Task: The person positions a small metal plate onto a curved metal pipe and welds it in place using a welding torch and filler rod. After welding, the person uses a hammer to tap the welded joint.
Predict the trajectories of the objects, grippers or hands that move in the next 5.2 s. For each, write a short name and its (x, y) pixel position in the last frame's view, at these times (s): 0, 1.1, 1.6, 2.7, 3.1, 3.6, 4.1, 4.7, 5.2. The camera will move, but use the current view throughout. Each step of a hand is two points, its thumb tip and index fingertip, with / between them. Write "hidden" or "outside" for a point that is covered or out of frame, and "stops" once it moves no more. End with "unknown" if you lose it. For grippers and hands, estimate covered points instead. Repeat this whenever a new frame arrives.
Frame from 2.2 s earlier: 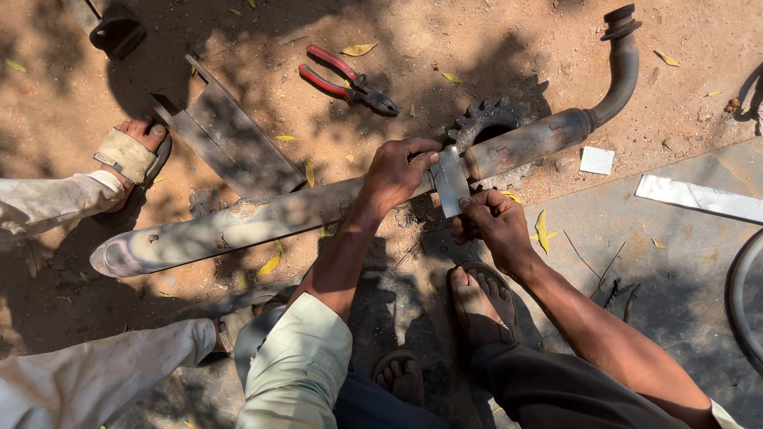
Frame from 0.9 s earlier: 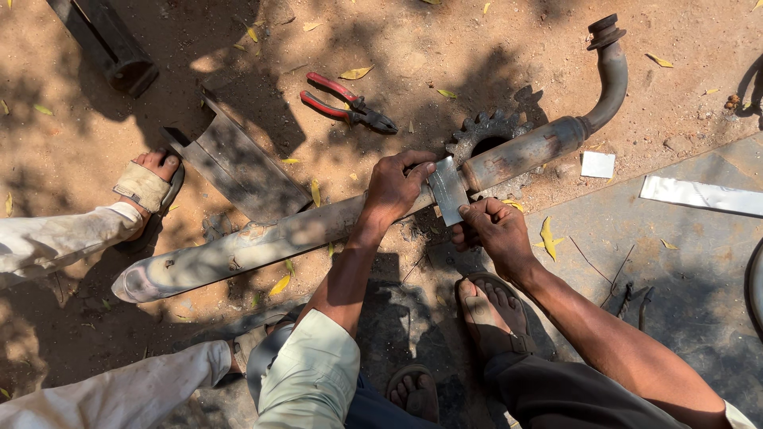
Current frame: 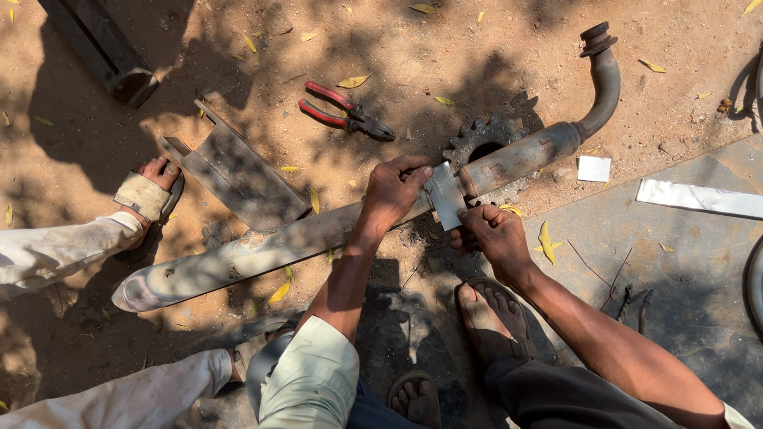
small rectangular metal plate: (446, 195) (445, 194) (444, 194) (447, 193) (448, 194) (451, 211) stops
brass gas welding torch: (644, 316) (644, 316) (644, 316) (644, 316) (644, 316) (644, 316) (672, 427) outside outside
left hand: (428, 170)/(427, 163) (429, 170)/(427, 161) (430, 163)/(427, 161) (430, 165)/(421, 155) (429, 165)/(422, 154) (408, 147)/(390, 126) (436, 287)/(430, 273) (463, 421)/(471, 395) (570, 349)/(573, 346)
right hand: (465, 212)/(457, 223) (465, 212)/(456, 222) (467, 212)/(458, 225) (468, 215)/(460, 228) (474, 219)/(465, 230) (514, 280)/(508, 276) (529, 352)/(546, 350) outside outside

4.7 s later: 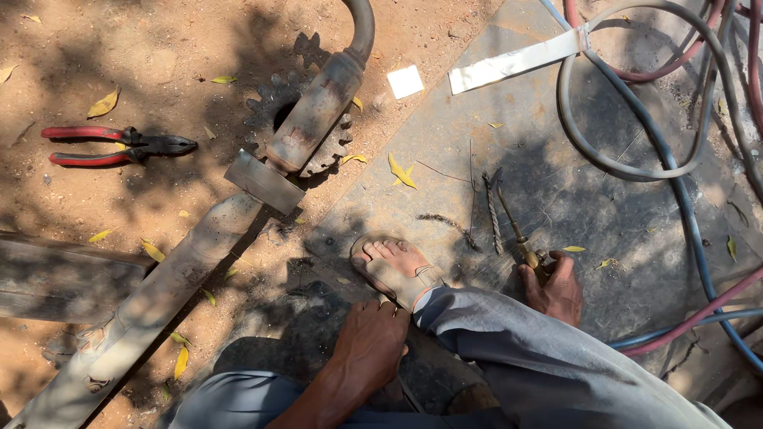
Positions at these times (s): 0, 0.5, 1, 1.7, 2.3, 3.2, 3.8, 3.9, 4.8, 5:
brass gas welding torch: (525, 245) (574, 240) (575, 239) (621, 322) (480, 210) (452, 246) (328, 205) (320, 212) (280, 236) (275, 241)
thin filler rod: hidden hidden hidden hidden hidden hidden (271, 189) (268, 193) (255, 193) (257, 192)
left hand: (401, 352)/(396, 327) (451, 238)/(451, 235) (474, 218)/(467, 218) (466, 326)/(475, 282) (331, 213)/(316, 199) (304, 302)/(289, 298) (264, 208)/(251, 203) (266, 209)/(254, 204) (255, 219)/(246, 207) (257, 217)/(246, 206)
right hand: (526, 271)/(554, 259) (556, 276)/(574, 281) (563, 273)/(581, 284) (599, 322)/(609, 324) (514, 255)/(520, 244) (494, 273)/(498, 265) (441, 206)/(447, 190) (435, 208)/(443, 193) (418, 208)/(427, 195) (418, 207)/(424, 192)

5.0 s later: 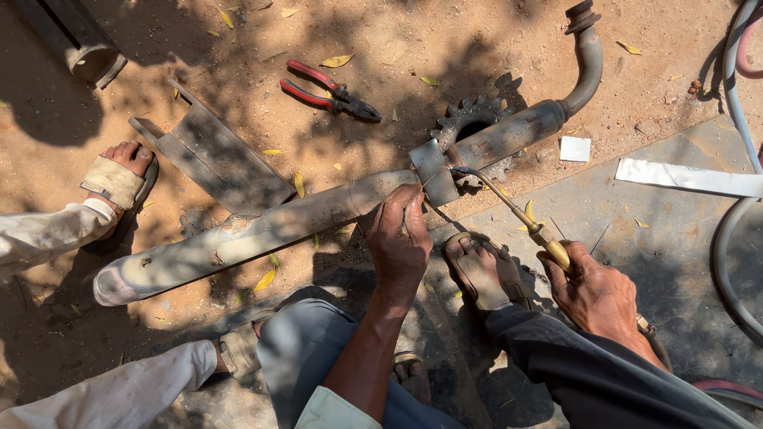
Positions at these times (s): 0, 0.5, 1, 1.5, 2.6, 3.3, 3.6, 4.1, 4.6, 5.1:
right hand: (543, 265)/(553, 254) (544, 265)/(553, 255) (552, 272)/(573, 273) (546, 268)/(554, 249) (547, 268)/(556, 254) (549, 268)/(557, 253) stops

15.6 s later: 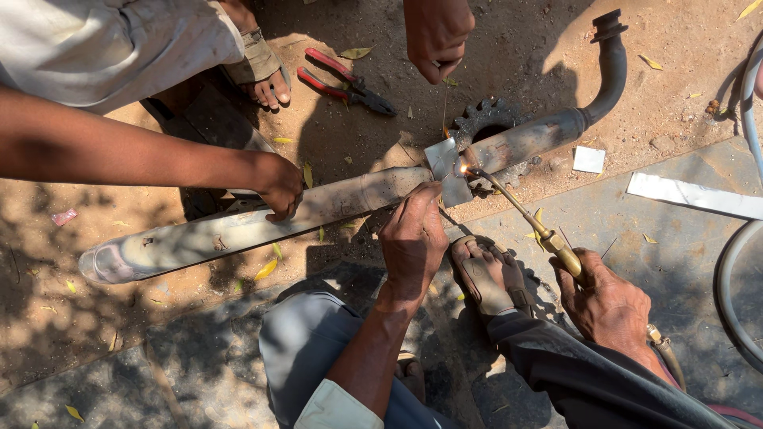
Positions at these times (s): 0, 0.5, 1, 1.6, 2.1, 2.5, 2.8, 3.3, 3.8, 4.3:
brass gas welding torch: (548, 238) (548, 239) (549, 239) (548, 240) (548, 242) (548, 242) (549, 242) (551, 241) (551, 244) (576, 248)
right hand: (557, 273)/(569, 258) (557, 275)/(569, 259) (557, 273)/(569, 259) (556, 274)/(569, 263) (557, 272)/(571, 264) (556, 275)/(570, 264) (556, 274)/(570, 262) (559, 275)/(571, 263) (558, 276)/(572, 263) (579, 281)/(593, 262)

